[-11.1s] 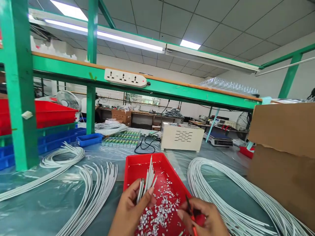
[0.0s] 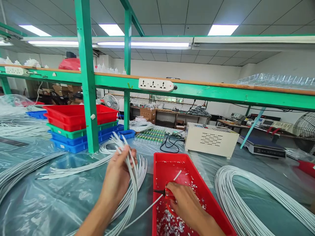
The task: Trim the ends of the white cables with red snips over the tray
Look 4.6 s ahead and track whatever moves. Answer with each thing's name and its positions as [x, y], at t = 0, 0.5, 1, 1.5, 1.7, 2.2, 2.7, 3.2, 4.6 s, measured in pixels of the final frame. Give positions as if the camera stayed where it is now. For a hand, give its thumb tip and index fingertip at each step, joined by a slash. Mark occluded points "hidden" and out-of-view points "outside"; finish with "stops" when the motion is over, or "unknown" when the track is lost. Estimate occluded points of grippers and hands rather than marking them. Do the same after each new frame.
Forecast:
red-handled snips: [166, 193] [179, 192] [193, 192] [210, 191] [206, 192] [207, 195] [207, 197] [206, 196] [210, 191]
small bunch of white cables: [130, 167] [134, 164] [171, 177] [173, 179] [174, 180] [175, 183] [173, 182] [174, 186] [173, 184]
left hand: [132, 147]/[131, 151] [145, 145]/[146, 144] [188, 172]/[189, 174] [190, 176]/[191, 183] [191, 177]/[191, 182] [193, 182]/[192, 188] [194, 186]/[190, 191] [190, 184]/[191, 191] [190, 185]/[190, 185]

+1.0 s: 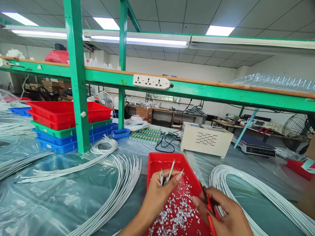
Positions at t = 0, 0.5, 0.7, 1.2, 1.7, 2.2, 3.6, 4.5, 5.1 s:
red-handled snips: [187, 195] [204, 194] [201, 195] [202, 198] [201, 200] [201, 200] [205, 195] stops
small bunch of white cables: [165, 180] [166, 182] [168, 183] [168, 186] [166, 185] [168, 189] [166, 187] [170, 195] [168, 189]
left hand: [182, 174]/[183, 177] [184, 178]/[185, 186] [185, 179]/[185, 185] [187, 185]/[187, 192] [188, 190]/[184, 194] [185, 187]/[185, 194] [184, 187]/[184, 188] [184, 190]/[187, 196] [188, 189]/[192, 192]

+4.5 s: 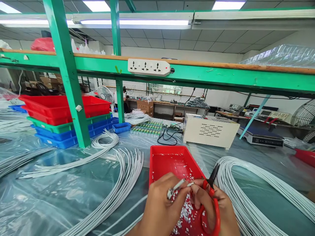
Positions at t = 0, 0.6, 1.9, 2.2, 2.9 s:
red-handled snips: [209, 191] [211, 190] [210, 186] [205, 190] [216, 189]
small bunch of white cables: [172, 191] [169, 185] [173, 187] [173, 188] [171, 185]
left hand: [187, 186]/[191, 192] [193, 185]/[197, 189] [193, 189]/[196, 200] [201, 201]/[196, 207] [193, 189]/[192, 195]
right hand: [192, 184]/[190, 186] [192, 182]/[191, 183] [191, 192]/[196, 190] [191, 185]/[191, 191] [195, 185]/[194, 183]

